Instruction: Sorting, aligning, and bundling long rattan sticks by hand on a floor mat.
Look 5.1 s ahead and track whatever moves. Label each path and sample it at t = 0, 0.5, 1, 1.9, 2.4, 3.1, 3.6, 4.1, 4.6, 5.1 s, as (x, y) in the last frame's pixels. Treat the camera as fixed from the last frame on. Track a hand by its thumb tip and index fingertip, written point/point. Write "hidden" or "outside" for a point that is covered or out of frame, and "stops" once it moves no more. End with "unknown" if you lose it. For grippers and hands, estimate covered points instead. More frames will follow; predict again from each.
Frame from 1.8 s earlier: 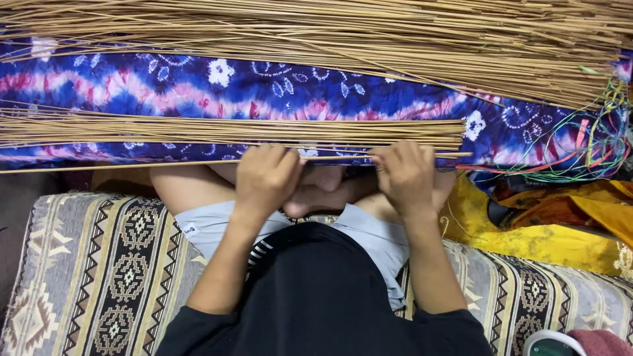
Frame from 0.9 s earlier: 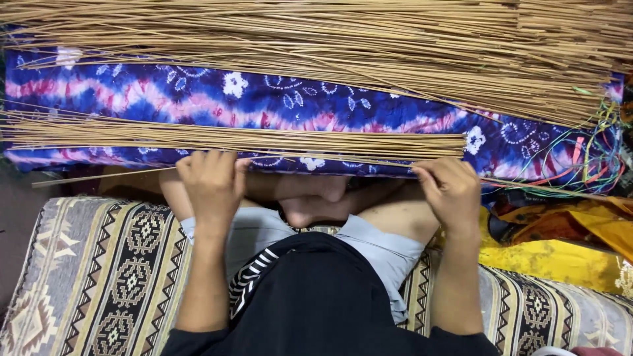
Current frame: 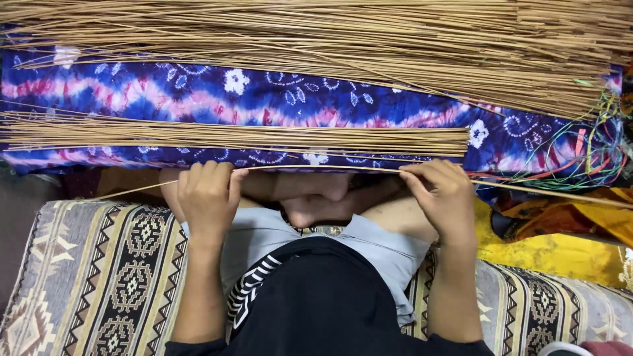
thin rattan stick: (346, 168) (307, 161) (275, 162) (303, 155) (297, 160) (286, 184) (369, 200) (352, 191) (289, 185) (335, 184)
left hand: (245, 167)/(230, 172) (225, 162)/(215, 164) (240, 165)/(227, 171) (271, 160)/(251, 170) (259, 162)/(240, 176) (282, 183)/(261, 192) (301, 196)/(284, 202) (275, 185)/(257, 191) (280, 186)/(269, 188) (253, 180)/(248, 183)
right hand: (403, 175)/(402, 173) (405, 175)/(400, 174) (389, 169)/(395, 168) (405, 157)/(410, 158) (415, 168)/(421, 169) (357, 186)/(361, 185) (345, 199)/(350, 196) (366, 196)/(370, 197) (364, 188)/(367, 187) (383, 193)/(387, 193)

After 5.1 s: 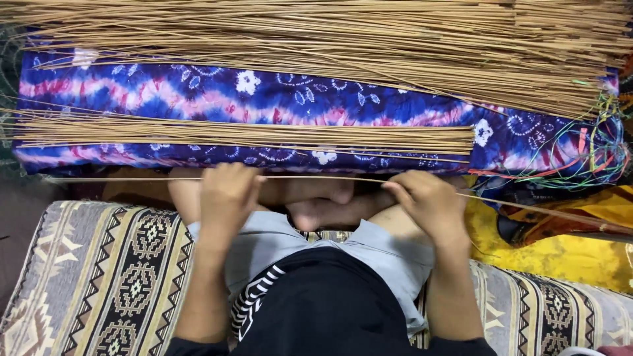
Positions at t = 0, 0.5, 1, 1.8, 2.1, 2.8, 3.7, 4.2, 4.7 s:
thin rattan stick: (341, 178) (321, 172) (242, 179) (273, 185) (298, 186) (311, 190) (329, 182) (382, 202) (305, 196)
left hand: (262, 173)/(257, 177) (258, 169)/(248, 176) (287, 179)/(271, 189) (249, 184)/(235, 190) (282, 188)/(268, 190) (285, 188)/(273, 189) (265, 180)/(252, 186) (309, 201)/(297, 202) (326, 198)/(315, 203)
right hand: (388, 186)/(392, 187) (398, 181)/(398, 178) (377, 180)/(376, 180) (398, 186)/(395, 183) (365, 190)/(363, 189) (370, 195)/(369, 194) (395, 189)/(394, 187) (355, 200)/(354, 200) (341, 193)/(342, 192)

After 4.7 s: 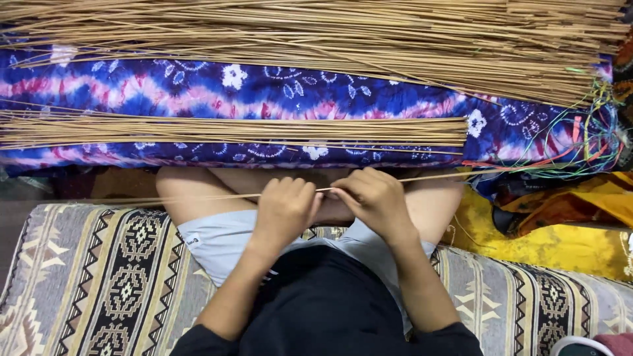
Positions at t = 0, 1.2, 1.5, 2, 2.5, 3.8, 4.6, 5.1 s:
thin rattan stick: (297, 192) (302, 169) (308, 181) (338, 190) (290, 190) (294, 164) (270, 173) (257, 181)
left hand: (319, 193)/(308, 198) (256, 173)/(232, 185) (279, 177)/(254, 189) (299, 189)/(285, 190) (296, 189)/(284, 196) (244, 168)/(228, 182) (226, 177)/(210, 187) (239, 179)/(223, 188)
right hand: (334, 189)/(335, 187) (389, 175)/(387, 177) (357, 187)/(358, 187) (349, 192)/(349, 191) (335, 190)/(343, 188) (376, 180)/(376, 184) (391, 179)/(385, 183) (391, 175)/(391, 174)

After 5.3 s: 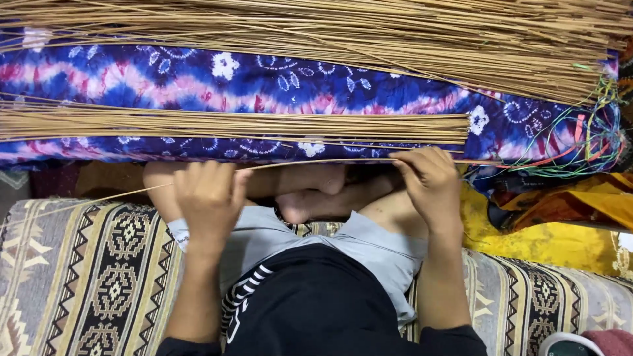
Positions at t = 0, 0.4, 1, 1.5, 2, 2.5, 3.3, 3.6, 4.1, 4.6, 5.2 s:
thin rattan stick: (277, 165) (246, 138) hidden hidden hidden hidden hidden hidden hidden hidden hidden
left hand: (246, 167)/(228, 177) (228, 130)/(216, 134) (240, 116)/(238, 112) (238, 115)/(238, 111) (238, 116)/(237, 112) (243, 138)/(231, 109) (222, 107)/(214, 120) (222, 113)/(217, 124) (227, 111)/(219, 123) (219, 108)/(215, 120) (239, 122)/(224, 133)
right hand: (397, 162)/(395, 159) (424, 128)/(422, 126) (420, 150)/(428, 116) (424, 154)/(436, 135) (426, 157)/(436, 138) (444, 120)/(450, 118) (520, 96)/(501, 73) (521, 101)/(471, 80) (532, 103)/(485, 72) (405, 166)/(403, 141) (416, 137)/(432, 112)

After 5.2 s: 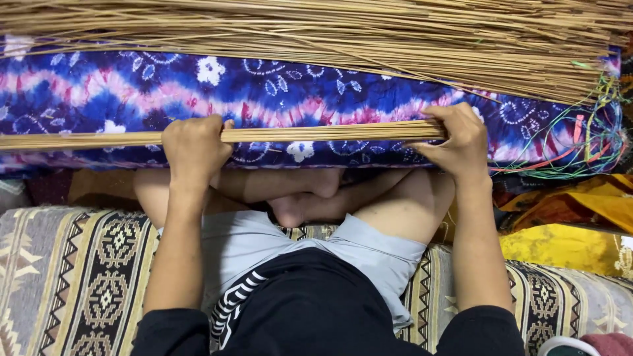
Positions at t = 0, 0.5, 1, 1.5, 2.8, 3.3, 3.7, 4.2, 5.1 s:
small bundle of rattan sticks: (208, 136) (217, 141) (210, 131) (210, 133) (207, 127) (207, 126) stops
left hand: (229, 125)/(214, 137) (231, 123)/(219, 143) (217, 115)/(212, 130) (244, 115)/(226, 135) (264, 132)/(232, 120) (260, 128)/(234, 115) (256, 125)/(230, 107) (277, 90)/(268, 67) (237, 79)/(221, 88)
right hand: (408, 138)/(423, 113) (503, 107)/(442, 83) (404, 133)/(404, 131) (397, 143)/(417, 129) (395, 134)/(413, 112) (396, 133)/(409, 109) (408, 132)/(414, 106) (390, 97)/(385, 83) (429, 93)/(434, 89)

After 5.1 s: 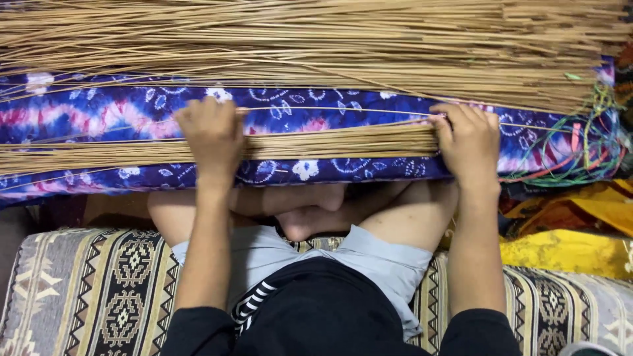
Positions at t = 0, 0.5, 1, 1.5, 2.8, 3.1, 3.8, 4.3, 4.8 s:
thin rattan stick: (297, 108) (276, 182) (285, 188) (362, 184) (250, 202) (259, 211) (359, 195) (265, 194) (296, 189)
left hand: (246, 108)/(231, 117) (272, 180)/(246, 189) (257, 193)/(233, 197) (242, 188)/(224, 203) (254, 197)/(240, 207) (283, 203)/(265, 215) (245, 195)/(225, 199) (229, 193)/(212, 199) (204, 199)/(192, 215)
right hand: (430, 117)/(434, 114) (394, 177)/(398, 176) (391, 188)/(395, 186) (415, 189)/(415, 187) (400, 187)/(400, 189) (358, 208)/(359, 207) (394, 201)/(393, 199) (385, 200)/(397, 200) (387, 194)/(391, 191)

